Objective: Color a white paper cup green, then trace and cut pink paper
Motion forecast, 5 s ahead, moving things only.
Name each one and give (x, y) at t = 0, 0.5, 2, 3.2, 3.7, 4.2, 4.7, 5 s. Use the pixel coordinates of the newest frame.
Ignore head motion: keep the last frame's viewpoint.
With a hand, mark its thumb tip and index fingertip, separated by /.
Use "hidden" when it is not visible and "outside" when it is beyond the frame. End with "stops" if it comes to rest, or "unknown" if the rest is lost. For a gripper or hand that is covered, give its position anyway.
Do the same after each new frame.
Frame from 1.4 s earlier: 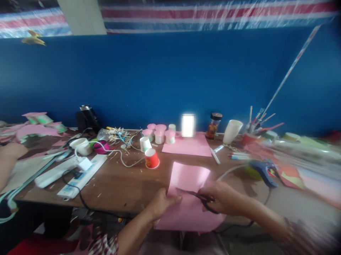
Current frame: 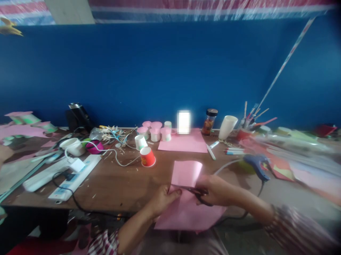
black-handled scissors: (194, 191) (194, 190) (195, 189) (247, 195) (221, 211) outside (203, 209) (205, 187)
large pink paper sheet: (188, 208) (189, 210) (191, 210) (206, 148) (205, 154) stops
pink paper strip: hidden hidden (188, 164) (188, 164) (174, 177) (162, 193) (161, 205) (165, 202)
left hand: (183, 190)/(186, 190) (185, 191)/(188, 192) (183, 183)/(188, 189) (189, 139)/(186, 138) (169, 189)/(173, 185) (156, 216)/(162, 213) (136, 208)/(139, 206) (134, 199)/(133, 195)
right hand: (198, 200)/(202, 198) (196, 199)/(201, 196) (197, 194)/(197, 193) (241, 201)/(237, 189) (217, 218)/(211, 204) outside/(199, 237) (193, 217)/(196, 197) (195, 193)/(198, 179)

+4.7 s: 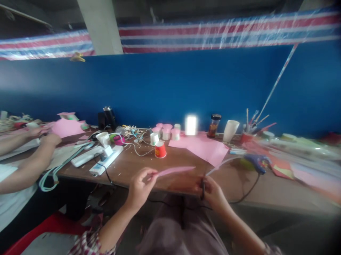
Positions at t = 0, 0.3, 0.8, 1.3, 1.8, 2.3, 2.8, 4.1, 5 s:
black-handled scissors: (204, 184) (205, 168) (191, 169) (180, 182) (195, 176) (198, 166) (199, 166) (199, 169) (202, 170)
pink paper strip: (173, 171) (176, 168) (173, 163) (178, 164) (176, 164) (184, 169) (186, 168) (185, 172) (186, 174)
left hand: (155, 175)/(156, 175) (154, 167)/(153, 167) (172, 169)/(167, 165) (173, 165)/(177, 167) (172, 167)/(172, 170) (179, 171)/(180, 172) (182, 168)/(182, 167) (182, 174)/(178, 166) (185, 174)/(185, 172)
right hand: (196, 187)/(198, 177) (198, 169)/(201, 163) (196, 170)/(193, 160) (186, 178)/(183, 169) (193, 175)/(194, 165) (190, 170)/(193, 163) (191, 170)/(195, 163) (191, 177)/(194, 164) (192, 175)/(196, 164)

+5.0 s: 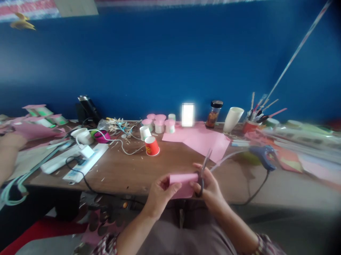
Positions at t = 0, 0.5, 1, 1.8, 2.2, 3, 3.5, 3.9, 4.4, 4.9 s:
pink paper strip: (183, 185) (182, 186) (181, 190) (182, 192) (183, 193) (185, 193) (187, 194) (185, 192) (185, 198) (187, 200)
left hand: (181, 182)/(181, 177) (180, 181)/(180, 180) (177, 180)/(179, 181) (181, 184)/(181, 180) (182, 182)/(182, 182) (185, 182)/(183, 183) (182, 180)/(181, 183) (183, 183)/(181, 178) (185, 184)/(185, 187) (187, 186)/(185, 188)
right hand: (190, 182)/(195, 165) (190, 183)/(194, 165) (189, 182)/(193, 166) (187, 183)/(192, 165) (187, 184)/(192, 166) (189, 185)/(193, 167) (191, 185)/(194, 167) (189, 186)/(194, 167) (191, 185)/(195, 164) (188, 188)/(191, 171)

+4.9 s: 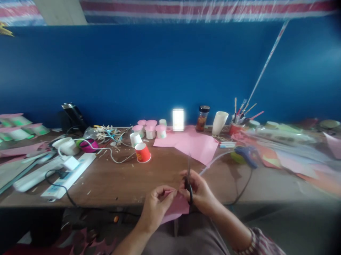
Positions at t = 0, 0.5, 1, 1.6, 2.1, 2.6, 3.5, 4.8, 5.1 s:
black-handled scissors: (188, 181) (191, 181) (196, 177) (197, 175) (194, 201) (196, 202) (200, 209) (203, 216) (202, 216)
pink paper strip: (177, 206) (175, 204) (175, 194) (171, 192) (163, 190) (165, 192) (168, 204) (173, 212) (174, 214)
left hand: (177, 191)/(176, 193) (175, 192)/(173, 193) (174, 193)/(173, 189) (167, 186)/(169, 190) (160, 182)/(162, 182) (162, 183)/(163, 185) (166, 195)/(169, 198) (170, 203)/(167, 210) (171, 206)/(168, 213)
right hand: (178, 194)/(180, 176) (181, 191)/(185, 178) (185, 185)/(189, 171) (187, 179)/(191, 171) (208, 207)/(185, 212) (208, 208)/(187, 215) (212, 207)/(192, 226) (213, 213)/(201, 242) (212, 213)/(199, 237)

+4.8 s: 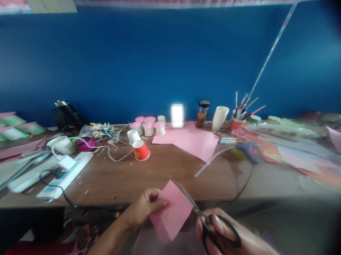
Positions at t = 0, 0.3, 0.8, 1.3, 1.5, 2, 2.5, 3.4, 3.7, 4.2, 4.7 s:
black-handled scissors: (203, 216) (202, 215) (204, 218) (204, 219) (208, 213) (215, 219) (210, 220) (207, 223) (213, 209) (193, 170) (194, 142)
pink paper strip: (172, 211) (174, 213) (174, 214) (177, 218) (179, 222) (172, 212) (182, 219) (184, 225) (181, 229) (178, 176) (180, 147)
left hand: (169, 202)/(166, 209) (170, 205)/(167, 212) (170, 206)/(166, 213) (174, 209)/(165, 219) (173, 214)/(166, 224) (170, 201)/(171, 208) (177, 212)/(167, 220) (180, 216)/(173, 224) (181, 218)/(173, 227) (175, 170)/(178, 170) (173, 143)/(172, 145)
right hand: (214, 213)/(201, 242) (213, 213)/(200, 237) (214, 215)/(199, 239) (211, 214)/(200, 235) (214, 210)/(202, 228) (227, 219)/(212, 244) (222, 220)/(207, 248) (214, 225)/(205, 247) (216, 211)/(206, 222) (184, 176)/(187, 168) (188, 142)/(191, 140)

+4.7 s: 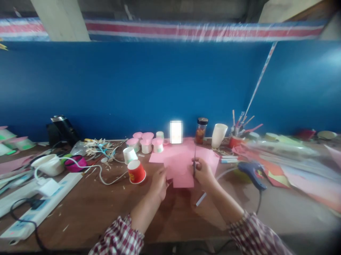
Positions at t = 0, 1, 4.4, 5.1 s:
black-handled scissors: (194, 163) (191, 156) (173, 170) (173, 169)
pink paper strip: (180, 169) (177, 160) (161, 156) (162, 156)
left hand: (172, 165)/(171, 166) (177, 160)/(178, 158) (169, 157)/(167, 159) (169, 157)/(168, 160)
right hand: (188, 163)/(191, 161) (184, 157)/(188, 153) (168, 170)/(166, 169) (168, 171)/(168, 172)

